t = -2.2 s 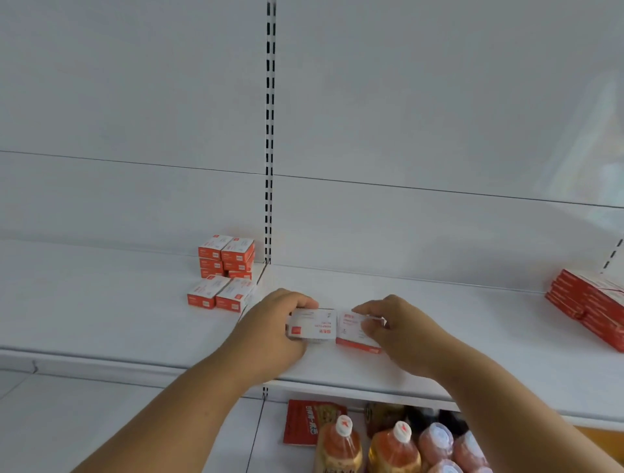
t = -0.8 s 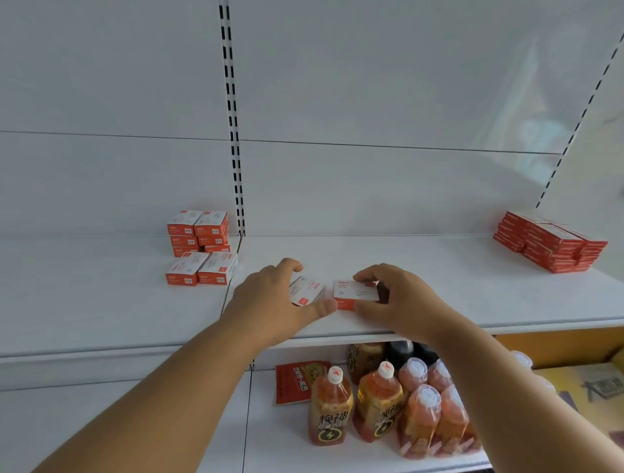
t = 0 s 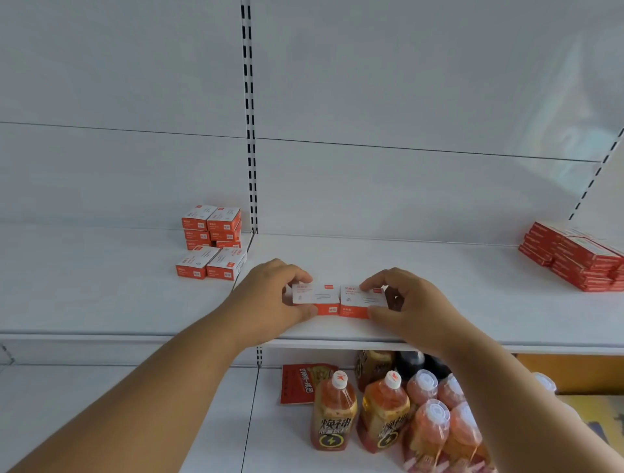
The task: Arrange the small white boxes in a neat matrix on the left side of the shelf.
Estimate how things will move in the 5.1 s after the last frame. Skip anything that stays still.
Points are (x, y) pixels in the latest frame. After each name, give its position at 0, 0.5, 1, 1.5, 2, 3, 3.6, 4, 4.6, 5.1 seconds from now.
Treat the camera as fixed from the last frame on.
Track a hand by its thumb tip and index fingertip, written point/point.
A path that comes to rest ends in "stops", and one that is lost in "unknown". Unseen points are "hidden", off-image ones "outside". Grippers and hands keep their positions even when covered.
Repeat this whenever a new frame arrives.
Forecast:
white paper clip box: (197, 261) (197, 261) (197, 261) (197, 261) (191, 247) (315, 246) (316, 275) (327, 279) (318, 280) (318, 280)
white paper clip box: (226, 262) (226, 262) (226, 262) (226, 262) (233, 258) (377, 248) (353, 278) stops
left hand: (316, 306)/(315, 274) (318, 311)/(319, 281) (319, 311)/(318, 274) (209, 262)/(209, 241) (201, 264)/(186, 240) (302, 250)/(307, 222) (335, 280)/(326, 257) (345, 307)/(335, 258) (347, 305)/(337, 259) (322, 277)/(321, 249)
right hand: (371, 305)/(362, 288) (362, 308)/(360, 294) (362, 294)/(357, 280) (246, 268)/(249, 252) (214, 277)/(237, 235) (382, 250)/(378, 219) (361, 265)/(344, 262) (340, 301)/(341, 262) (342, 283)/(341, 269) (345, 259)/(335, 245)

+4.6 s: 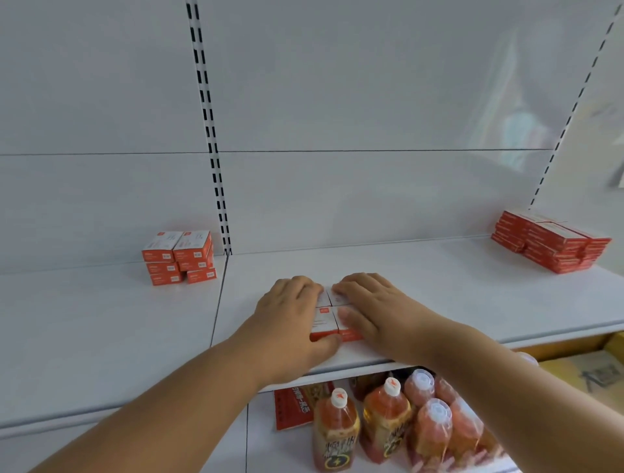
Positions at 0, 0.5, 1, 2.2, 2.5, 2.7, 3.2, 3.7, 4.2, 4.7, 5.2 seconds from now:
white paper clip box: (162, 245) (162, 245) (162, 245) (250, 260) (295, 274) (303, 277) (307, 278) (307, 277) (299, 276) stops
white paper clip box: (193, 244) (193, 244) (193, 244) (308, 244) (349, 270) (344, 275) (336, 276) (335, 277) hidden hidden hidden
white paper clip box: (163, 267) (163, 267) (163, 267) (163, 267) (163, 267) (163, 267) (163, 267) (163, 267) (163, 267) (148, 247) (143, 226)
white paper clip box: (195, 264) (195, 264) (195, 264) (195, 264) (195, 264) (195, 264) (195, 264) (195, 264) (195, 264) (187, 249) (191, 201)
left hand: (346, 328)/(327, 276) (316, 302)/(309, 270) (181, 283)/(187, 259) (238, 248)/(240, 243) (283, 260)/(288, 258) (287, 266)/(298, 269) (291, 265)/(298, 263) (291, 265)/(297, 262) (158, 240)/(161, 246) (146, 249)/(141, 263) (145, 231)/(137, 206)
right hand: (340, 306)/(332, 287) (339, 278)/(324, 262) (206, 244)/(201, 238) (311, 248)/(318, 236) (353, 264)/(357, 264) (348, 268)/(348, 271) (342, 268)/(340, 272) (341, 265)/(336, 265) (207, 238)/(216, 240) (183, 256)/(197, 248) (190, 211)/(199, 191)

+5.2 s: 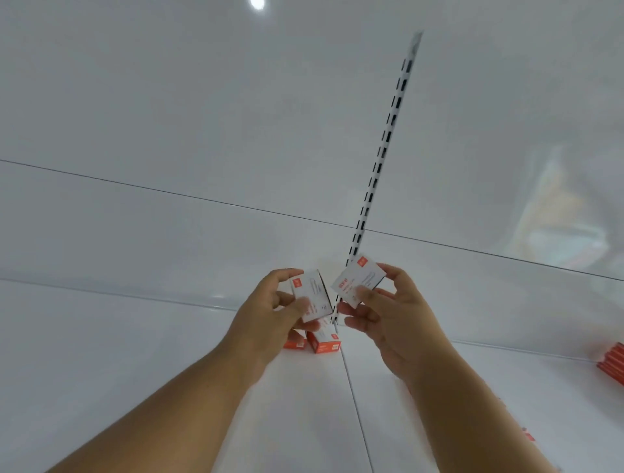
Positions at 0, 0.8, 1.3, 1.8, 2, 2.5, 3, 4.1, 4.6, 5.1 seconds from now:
white paper clip box: (312, 295) (420, 315) (404, 350) (411, 358) stops
white paper clip box: (358, 280) (483, 309) (459, 351) (452, 361) (449, 362) (457, 363) stops
white paper clip box: (295, 341) (295, 341) (295, 341) (295, 341) (295, 341) (295, 341) (303, 334) (321, 306) (392, 313) (397, 339)
white paper clip box: (324, 338) (324, 338) (324, 338) (324, 338) (324, 338) (324, 338) (324, 338) (400, 276) (462, 314) (435, 344)
left hand: (306, 299)/(304, 272) (414, 306)/(425, 291) (402, 334)/(405, 336) (406, 338)/(393, 345) (413, 344)/(400, 349) (407, 334)/(400, 335) (305, 320)/(307, 311) (337, 329)/(333, 281) (392, 311)/(396, 297) (394, 327)/(403, 332)
right hand: (357, 290)/(364, 271) (492, 325)/(482, 296) (465, 338)/(461, 336) (460, 348)/(465, 360) (456, 349)/(460, 361) (468, 333)/(474, 349) (362, 334)/(358, 320) (384, 296)/(400, 264) (472, 317)/(459, 307) (442, 332)/(431, 334)

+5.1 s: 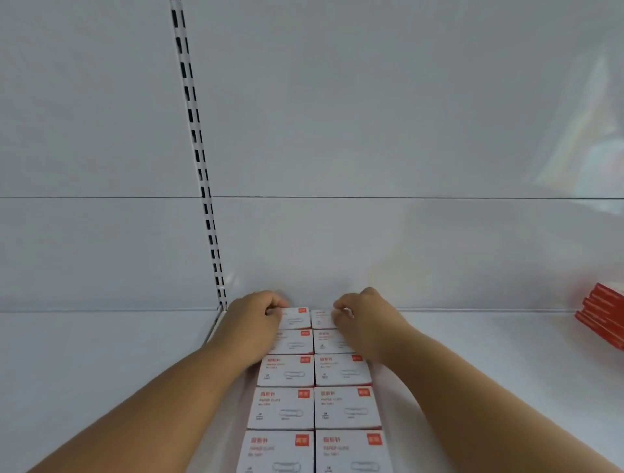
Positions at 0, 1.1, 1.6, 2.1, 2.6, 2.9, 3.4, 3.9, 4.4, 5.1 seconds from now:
white paper clip box: (278, 453) (278, 453) (280, 461) (278, 467) stops
left hand: (278, 305)/(291, 309) (286, 353)/(283, 344) outside/(294, 445) outside/(279, 428) (262, 393)/(245, 431) (262, 390)/(246, 428) (256, 386)/(244, 424) (262, 353)/(246, 392) (256, 339)/(244, 374) (274, 325)/(263, 352)
right hand: (334, 304)/(332, 306) (353, 351)/(360, 360) outside/(348, 431) (347, 471)/(365, 435) (365, 391)/(396, 433) (366, 391)/(390, 432) (374, 395)/(386, 413) (359, 355)/(380, 393) (363, 339)/(383, 376) (357, 327)/(371, 356)

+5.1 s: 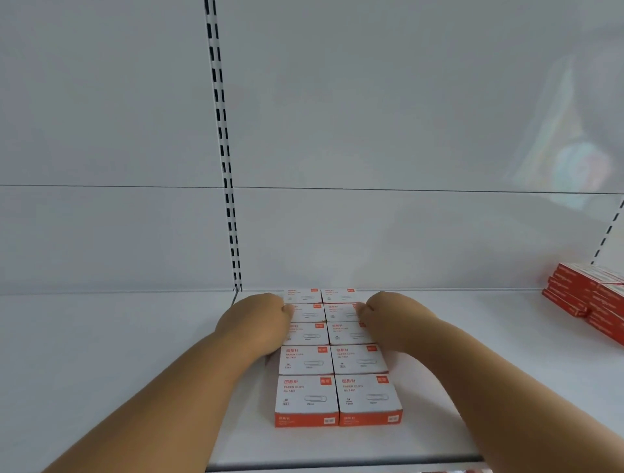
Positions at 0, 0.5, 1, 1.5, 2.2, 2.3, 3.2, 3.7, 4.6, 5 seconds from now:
left hand: (289, 300)/(280, 323) (290, 285)/(280, 303) (293, 284)/(280, 308) (312, 286)/(315, 283) (312, 289)/(316, 285) (313, 288)/(318, 287) (333, 413)/(337, 341) (329, 404)/(326, 332) (288, 351)/(273, 384) (289, 351)/(276, 381)
right hand: (361, 301)/(373, 325) (353, 287)/(364, 308) (353, 287)/(363, 307) (335, 292)/(333, 282) (331, 295)/(333, 291) (331, 295)/(333, 291) (347, 414)/(334, 346) (351, 400)/(346, 333) (376, 350)/(395, 384) (373, 348)/(392, 380)

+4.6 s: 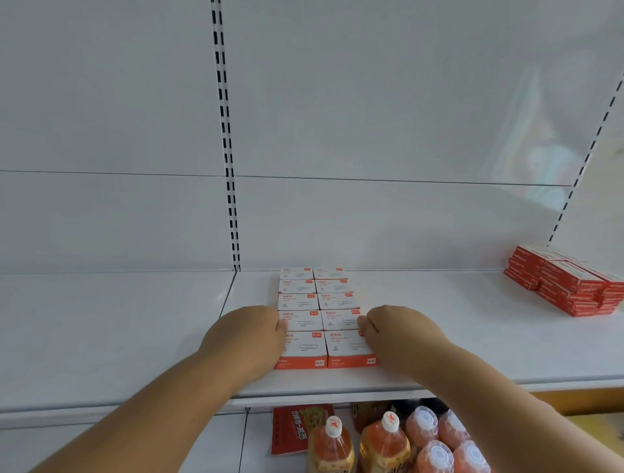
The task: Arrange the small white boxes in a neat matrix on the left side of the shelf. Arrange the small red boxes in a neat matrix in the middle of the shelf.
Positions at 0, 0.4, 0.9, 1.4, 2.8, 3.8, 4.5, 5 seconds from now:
left hand: (284, 312)/(272, 338) (285, 312)/(274, 337) (279, 292)/(270, 311) (270, 282)/(266, 302) (283, 268)/(273, 286) (297, 248)/(287, 265) (548, 310)/(514, 299) (579, 265)/(563, 289)
right hand: (359, 311)/(374, 338) (356, 311)/(372, 337) (351, 293)/(365, 315) (356, 277)/(364, 293) (345, 268)/(355, 286) (361, 246)/(374, 261) (543, 255)/(547, 242) (584, 289)/(583, 268)

